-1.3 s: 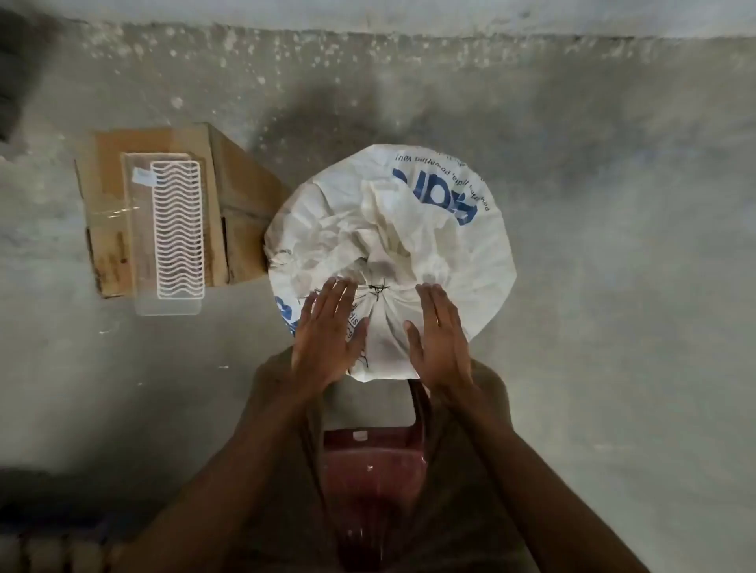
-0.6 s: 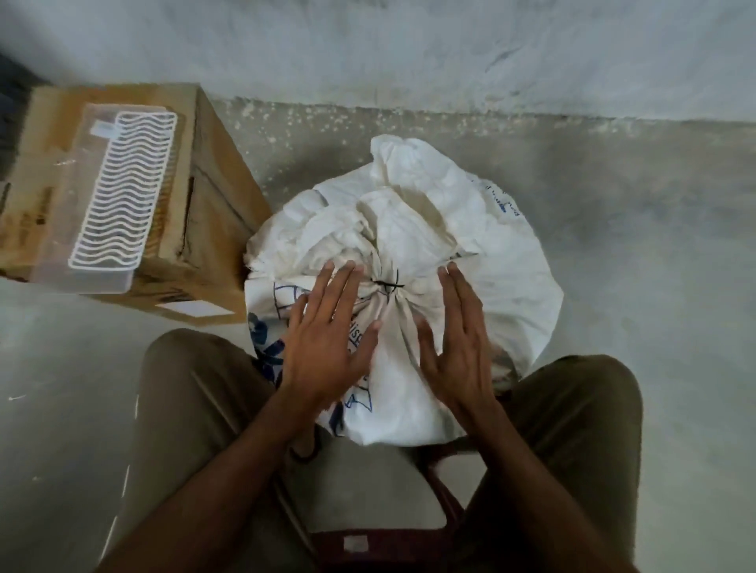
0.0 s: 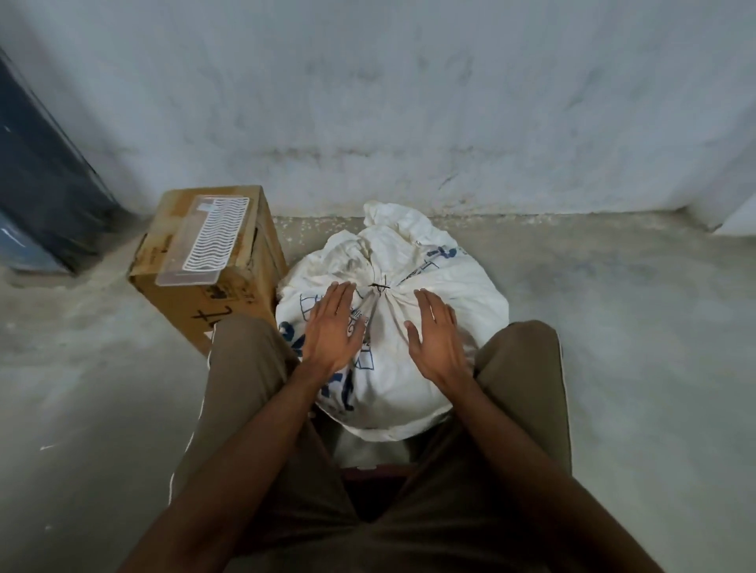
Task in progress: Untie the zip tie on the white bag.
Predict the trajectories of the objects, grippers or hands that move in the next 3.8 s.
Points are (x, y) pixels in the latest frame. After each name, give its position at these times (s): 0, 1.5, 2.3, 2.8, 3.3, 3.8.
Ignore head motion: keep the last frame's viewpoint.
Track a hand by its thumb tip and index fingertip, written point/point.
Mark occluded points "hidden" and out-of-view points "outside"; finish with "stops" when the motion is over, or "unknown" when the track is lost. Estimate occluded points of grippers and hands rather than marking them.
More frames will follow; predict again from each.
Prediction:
left hand: (362, 315)/(350, 285) (390, 273)/(385, 276) (372, 283)/(370, 282) (376, 287)/(383, 283) (382, 285)/(387, 285) (380, 282)/(385, 284)
right hand: (412, 323)/(420, 295) (404, 295)/(390, 287) (393, 289)/(387, 289) (388, 298)/(388, 298) (388, 299)/(386, 300) (392, 303)/(399, 308)

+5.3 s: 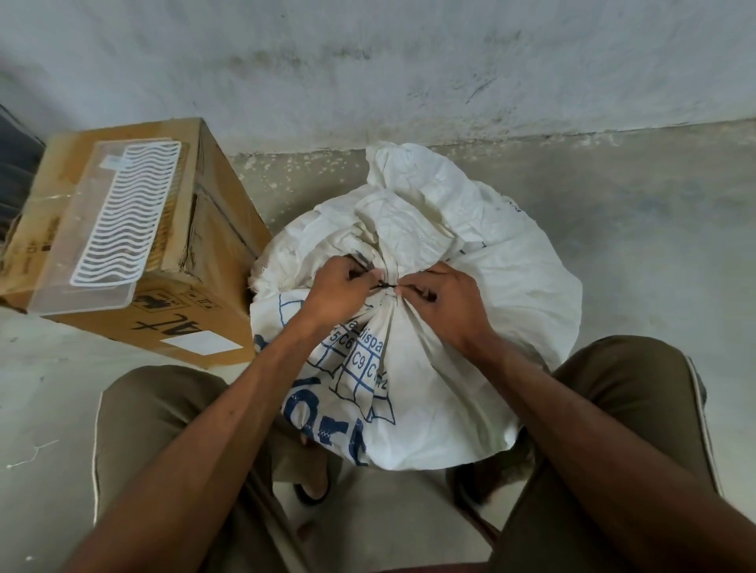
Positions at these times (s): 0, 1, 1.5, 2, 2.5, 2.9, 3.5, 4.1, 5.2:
black zip tie: (387, 285) (393, 289) (396, 286) (396, 290) (396, 289) (394, 287) (395, 281) (396, 280) (401, 273)
left hand: (377, 270)/(373, 286) (381, 295)/(388, 291) (383, 291)/(384, 291) (384, 295)/(383, 293) (385, 293)/(385, 290) (384, 291)/(380, 297) (382, 284)/(387, 295) (381, 278)/(385, 284) (366, 261)/(367, 274)
right hand: (401, 289)/(399, 282) (412, 293)/(408, 292) (411, 290)/(407, 290) (413, 295)/(407, 296) (413, 292)/(408, 294) (411, 291)/(408, 292) (414, 289)/(408, 290) (411, 285)/(409, 286) (416, 278)/(411, 282)

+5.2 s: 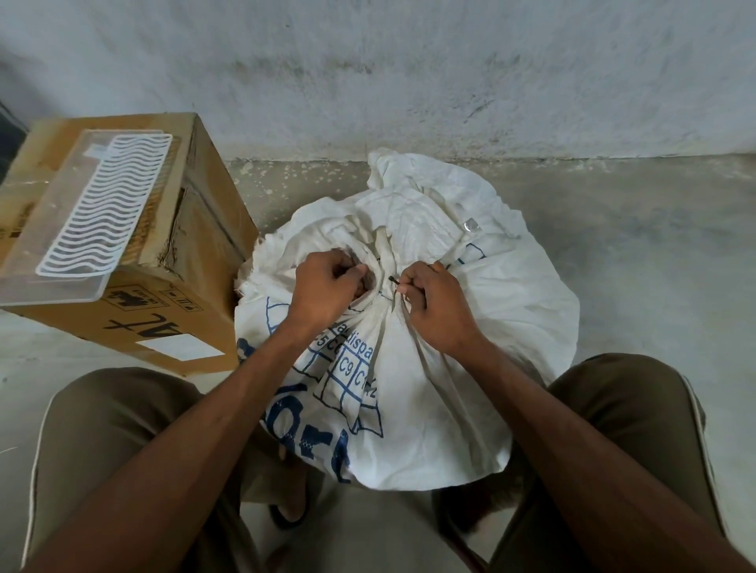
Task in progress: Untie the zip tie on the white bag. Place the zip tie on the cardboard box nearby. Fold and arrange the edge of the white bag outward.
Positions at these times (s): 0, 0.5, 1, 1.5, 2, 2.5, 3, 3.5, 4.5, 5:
black zip tie: (395, 281) (411, 273) (457, 322) (417, 358) (271, 258) (38, 108) (108, 185) (88, 187) (71, 235) (71, 235)
white sack with blue print: (404, 323) (405, 311) (407, 304) (410, 300) (410, 300) (410, 300) (410, 300) (410, 300) (410, 300) (408, 315)
left hand: (359, 266)/(359, 280) (357, 272)/(354, 275) (389, 355)/(399, 303) (396, 389)/(406, 375) (266, 346)/(260, 328) (29, 196)/(28, 175) (84, 215)/(87, 207) (78, 213)/(70, 200) (343, 399)/(344, 394) (376, 318)/(368, 303)
right hand: (409, 287)/(405, 290) (415, 284)/(417, 289) (456, 320)/(452, 323) (445, 350)/(430, 350) (266, 176)/(267, 190) (51, 30)/(37, 39) (128, 142)/(131, 155) (119, 134)/(124, 146) (395, 363)/(392, 361) (401, 325)/(399, 311)

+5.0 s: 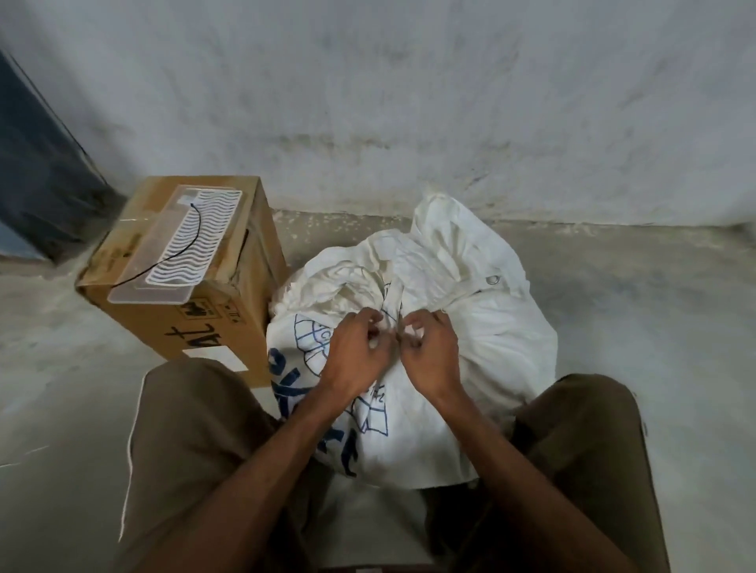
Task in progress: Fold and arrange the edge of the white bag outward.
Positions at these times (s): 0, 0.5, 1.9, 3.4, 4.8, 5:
white sack with blue print: (410, 348) (411, 354) (402, 340) (402, 357) (406, 325) (406, 322)
left hand: (386, 330)/(381, 319) (397, 322)/(385, 316) (323, 360)/(325, 354) (441, 360)/(513, 359) (568, 154)/(542, 153) (517, 212)/(532, 203)
right hand: (405, 337)/(404, 326) (414, 321)/(426, 319) (451, 374)/(453, 384) (519, 239)/(525, 241) unknown

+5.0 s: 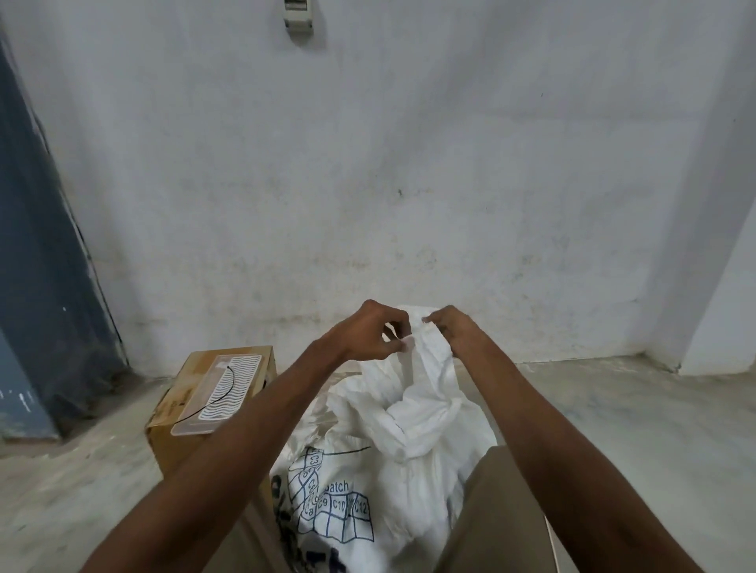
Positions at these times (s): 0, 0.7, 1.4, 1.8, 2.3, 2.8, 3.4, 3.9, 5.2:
white sack with blue print: (384, 449) (389, 406) (383, 395) (385, 392) (388, 391) (390, 392) (375, 390) (374, 378) (372, 386)
left hand: (402, 342)/(406, 338) (405, 315)/(399, 306) (382, 317)/(377, 307) (369, 302)/(357, 296) (355, 320)/(342, 318) (337, 324)/(332, 318) (319, 283)/(323, 279) (329, 268)/(333, 267) (365, 297)/(365, 297)
right hand: (430, 329)/(427, 326) (455, 283)/(452, 289) (416, 273)/(422, 275) (408, 292)/(402, 268) (422, 286)/(415, 272) (391, 276)/(379, 267) (400, 279)/(393, 251) (387, 270)/(381, 273) (382, 295)/(393, 297)

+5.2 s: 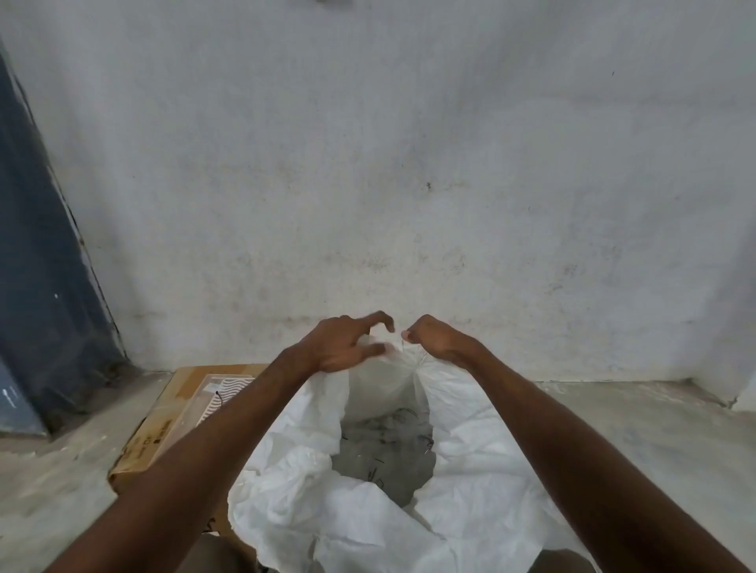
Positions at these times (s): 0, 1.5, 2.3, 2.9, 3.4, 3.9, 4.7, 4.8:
white sack with blue print: (387, 467) (407, 484) (415, 486) (417, 490) (426, 482) stops
left hand: (385, 341)/(384, 338) (410, 357)/(402, 361) (388, 357)/(392, 366) (416, 361)/(412, 376) (433, 365)/(428, 376) (441, 356)/(430, 368) (493, 365)/(490, 370) (483, 359)/(474, 375)
right hand: (406, 334)/(422, 342) (413, 371)/(417, 355) (424, 371)/(436, 366) (442, 356)/(456, 375) (459, 344)/(470, 374) (483, 343)/(505, 375) (517, 327)/(495, 375) (509, 337)/(514, 389)

